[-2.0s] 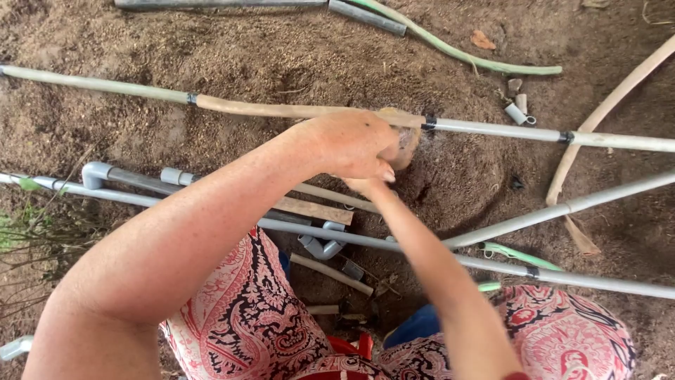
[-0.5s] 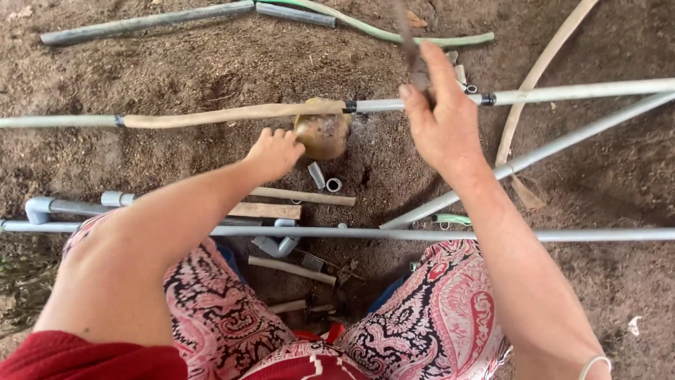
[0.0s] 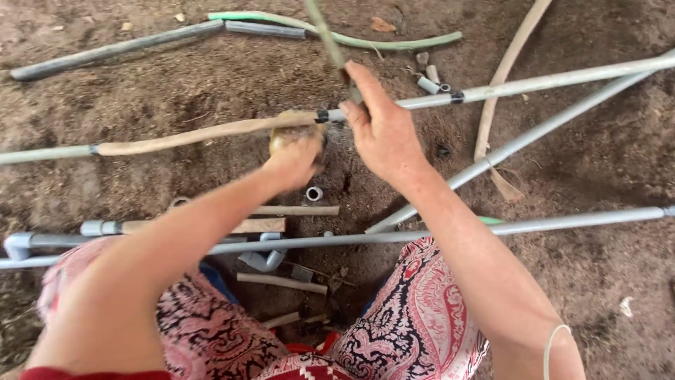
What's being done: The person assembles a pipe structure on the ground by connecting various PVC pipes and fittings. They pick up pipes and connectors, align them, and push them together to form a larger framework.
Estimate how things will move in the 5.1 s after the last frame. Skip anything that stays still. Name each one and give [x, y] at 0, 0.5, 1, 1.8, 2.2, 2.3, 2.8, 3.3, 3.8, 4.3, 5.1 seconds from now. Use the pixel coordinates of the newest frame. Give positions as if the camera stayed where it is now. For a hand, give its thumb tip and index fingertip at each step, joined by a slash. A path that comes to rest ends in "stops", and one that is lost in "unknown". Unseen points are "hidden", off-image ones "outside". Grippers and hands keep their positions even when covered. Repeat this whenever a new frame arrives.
reddish hacksaw blade: [331, 44] outside [305, 39] [323, 100] [327, 103] [317, 104] [292, 113] [281, 119] [298, 117] [290, 108] [278, 168]
short gray PVC coupling: [283, 123] outside [226, 1] hidden hidden hidden [260, 214] stops
thin tan hose piece: [272, 210] [272, 210] [272, 210] [272, 210] [272, 210] [272, 210] [230, 189] [227, 209] stops
wide flattened tan hose piece: [248, 226] [248, 226] [248, 226] [248, 226] [248, 226] [248, 226] [248, 226] [248, 226] [212, 233] [230, 196] [157, 23]
gray stepped PVC connector: [100, 228] [100, 228] [100, 228] [100, 228] [100, 228] [100, 228] [100, 228] [100, 228] [100, 228] [121, 219] [260, 137]
black tape strip: hidden [116, 231] [116, 231] [116, 231] [116, 231] [116, 231] [116, 231] [116, 231] [116, 231] [153, 198] [243, 117]
left hand: [316, 161]/[317, 155] outside outside [286, 186]/[288, 175] [308, 217]/[308, 202] [304, 214]/[308, 207] [278, 198]/[289, 190] [196, 223]/[206, 222] [198, 225]/[210, 217] [212, 200]/[208, 198] outside/[138, 1]
right hand: [347, 101]/[347, 63] [329, 108]/[334, 61] [329, 121]/[336, 86] [349, 134]/[354, 103] [354, 137]/[354, 107] [355, 142]/[356, 113] [344, 156]/[342, 131] [337, 164]/[329, 137] [330, 158]/[337, 114] [324, 149]/[335, 106] [324, 198]/[323, 188]

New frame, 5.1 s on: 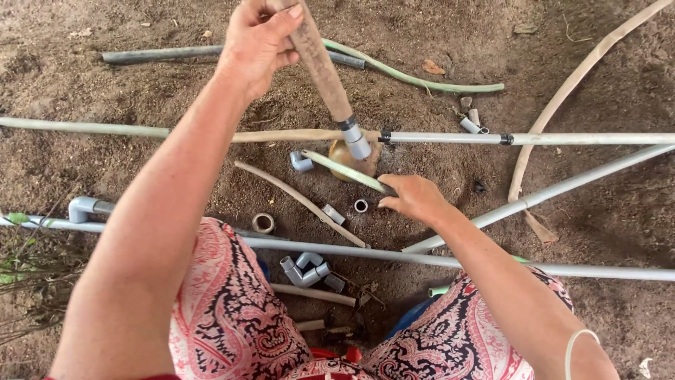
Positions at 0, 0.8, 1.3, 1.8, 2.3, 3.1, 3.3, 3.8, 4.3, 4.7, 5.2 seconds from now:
reddish hacksaw blade: [351, 174] [346, 208] stops
wide flattened tan hose piece: [306, 37] outside outside outside outside outside outside outside outside outside outside
gray stepped PVC connector: [356, 142] [397, 104] [404, 89] [410, 75] [415, 62] [411, 49] [410, 45] [407, 37] [441, 64] [451, 62] [401, 81]
black tape strip: [347, 123] [388, 91] [395, 68] [405, 79] [401, 51] [408, 72] [401, 75] [382, 27] [417, 54] [420, 56] [379, 56]
left hand: [302, 15]/[290, 17] [380, 37]/[381, 22] [393, 31]/[381, 15] [410, 45]/[392, 31] [379, 14]/[367, 1] [401, 28]/[380, 20] [393, 22]/[373, 20] outside [385, 17]/[373, 10] [401, 30]/[384, 24] outside/[356, 10]
right hand: [381, 208]/[381, 199] [390, 122]/[396, 98] [392, 79]/[393, 69] [410, 92]/[413, 86] [423, 80]/[425, 68] [416, 83]/[419, 72] [411, 89]/[413, 77] [377, 102]/[370, 100] [404, 74]/[402, 76] [407, 77]/[404, 82] [393, 105]/[391, 89]

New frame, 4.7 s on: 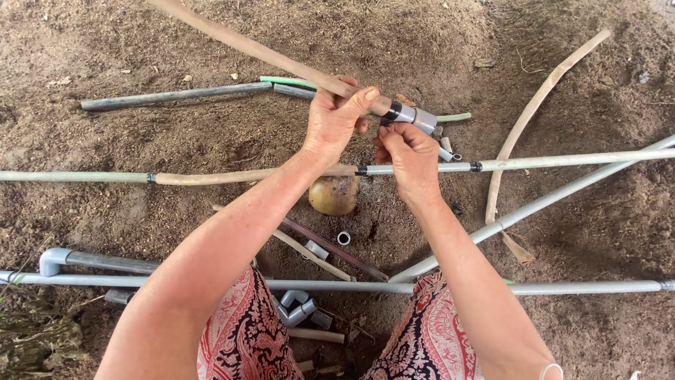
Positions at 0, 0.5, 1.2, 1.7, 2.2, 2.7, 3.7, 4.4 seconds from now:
wide flattened tan hose piece: [264, 55] [285, 39] [308, 48] [327, 58] [308, 53] [271, 55] [314, 63] [325, 68]
gray stepped PVC connector: [419, 119] [376, 135] [352, 139] [371, 164] [365, 152] [351, 121] [358, 159] [366, 154]
black tape strip: [391, 113] [355, 112] [356, 118] [365, 144] [361, 133] [352, 177] [333, 199] hidden
left hand: [373, 91]/[358, 85] [339, 57]/[333, 75] [346, 82]/[336, 74] [365, 100]/[359, 93] [352, 87]/[340, 85] [311, 63]/[308, 64] [345, 59]/[345, 79] [355, 94]/[348, 95]
right hand: [382, 129]/[379, 133] [371, 152]/[368, 138] [399, 130]/[382, 138] [380, 131]/[364, 130] [364, 152]/[360, 133] [354, 176]/[345, 175] [339, 182]/[349, 171] [356, 175]/[367, 163]

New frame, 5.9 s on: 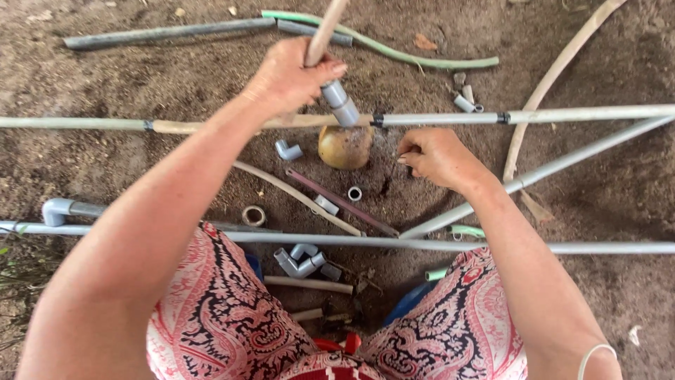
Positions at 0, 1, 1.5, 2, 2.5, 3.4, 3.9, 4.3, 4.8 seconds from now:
wide flattened tan hose piece: [322, 37] [287, 60] [274, 54] [378, 78] [382, 90] [363, 101] [366, 104] [356, 107] [303, 134]
gray stepped PVC connector: [341, 103] [307, 112] [302, 103] [364, 151] [364, 154] [349, 150] [350, 153] [360, 156] [443, 100]
black tape strip: [395, 167] [407, 161] [389, 137] [369, 109] [376, 124] [407, 184] [367, 221] stops
left hand: [339, 72]/[332, 71] [308, 81]/[299, 78] [298, 74]/[290, 74] [356, 130]/[359, 121] [363, 141]/[362, 131] [350, 128]/[345, 127] [351, 129]/[342, 129] [359, 133]/[357, 130] [332, 93]/[333, 92]
right hand: [401, 162]/[397, 162] [404, 140]/[409, 144] [411, 118]/[405, 117] [385, 106]/[385, 100] [389, 125]/[388, 121] [412, 177]/[413, 182] [426, 189]/[409, 192] [368, 162]/[372, 132] [433, 116]/[438, 101]

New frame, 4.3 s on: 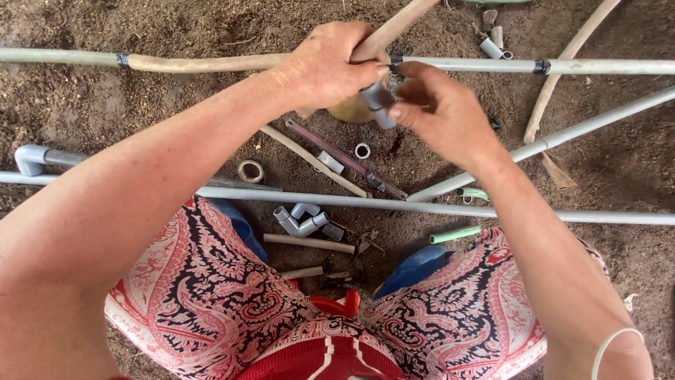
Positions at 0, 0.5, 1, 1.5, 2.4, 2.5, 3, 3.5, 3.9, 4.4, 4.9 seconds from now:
wide flattened tan hose piece: [380, 39] [316, 72] [324, 31] outside [340, 1] [337, 7] [357, 70] [299, 102] [304, 101] [308, 97] [316, 99]
gray stepped PVC connector: [380, 104] [491, 34] [580, 32] [510, 151] [493, 137] [493, 137] [488, 136] [506, 119] [550, 113] [573, 112] [599, 100]
long gray PVC pipe with end fitting: [570, 131] [570, 131] [570, 131] [570, 131] [648, 102] [647, 100] [636, 107] outside outside outside outside
left hand: [381, 74]/[379, 70] [350, 19]/[351, 18] [341, 2]/[338, 16] [326, 19]/[316, 22] [339, 38]/[332, 31] [340, 39]/[332, 27] [297, 97]/[288, 95] [259, 114]/[252, 109] [263, 115]/[258, 110] [266, 113]/[257, 110] [276, 111]/[274, 96]
right hand: [389, 112]/[396, 74] [475, 55]/[484, 35] [544, 12]/[554, 11] [491, 155]/[503, 163] [475, 128]/[487, 127] [474, 128]/[487, 128] [473, 123]/[480, 129] [500, 99]/[502, 105] [557, 81]/[550, 80] [593, 75]/[591, 81] [586, 68]/[584, 78]

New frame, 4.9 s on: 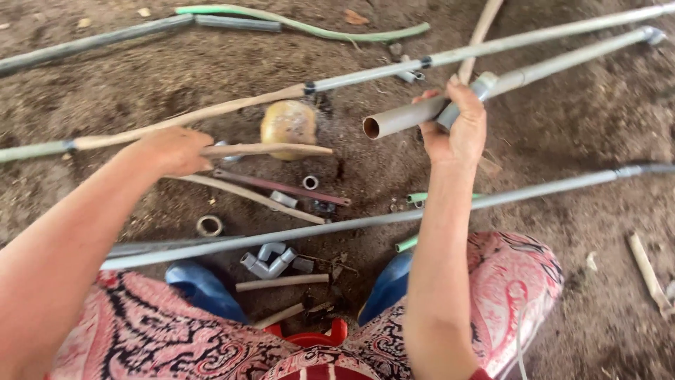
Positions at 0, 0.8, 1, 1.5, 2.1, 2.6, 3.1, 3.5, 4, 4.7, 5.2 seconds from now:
wide flattened tan hose piece: [243, 150] [200, 184] stops
gray stepped PVC connector: [466, 101] [406, 44] [409, 39] [401, 40] [274, 62] [301, 79] [300, 79] [304, 83] [305, 79] [308, 77] [304, 89]
long gray PVC pipe with end fitting: [548, 68] [543, 39] [549, 39] [535, 37] [532, 35] [526, 47] [525, 40] [521, 45] [523, 42] [527, 39] [519, 49]
left hand: [209, 169]/[205, 156] [377, 79]/[362, 57] [392, 84]/[376, 59] [386, 86]/[375, 58] [277, 83]/[278, 49] [309, 91]/[305, 68] [307, 98]/[304, 65] [316, 98]/[311, 73] [316, 102]/[314, 50] [306, 92]/[308, 60] [315, 102]/[307, 88]
right hand: [447, 80]/[451, 87] [390, 18]/[389, 43] [384, 15]/[395, 39] [425, 6]/[379, 38] [390, 32]/[398, 46] [395, 42]/[404, 52] [384, 43]/[397, 51] [380, 48]/[397, 54] [383, 47]/[400, 53] [386, 42]/[403, 50] [376, 57]/[391, 61]

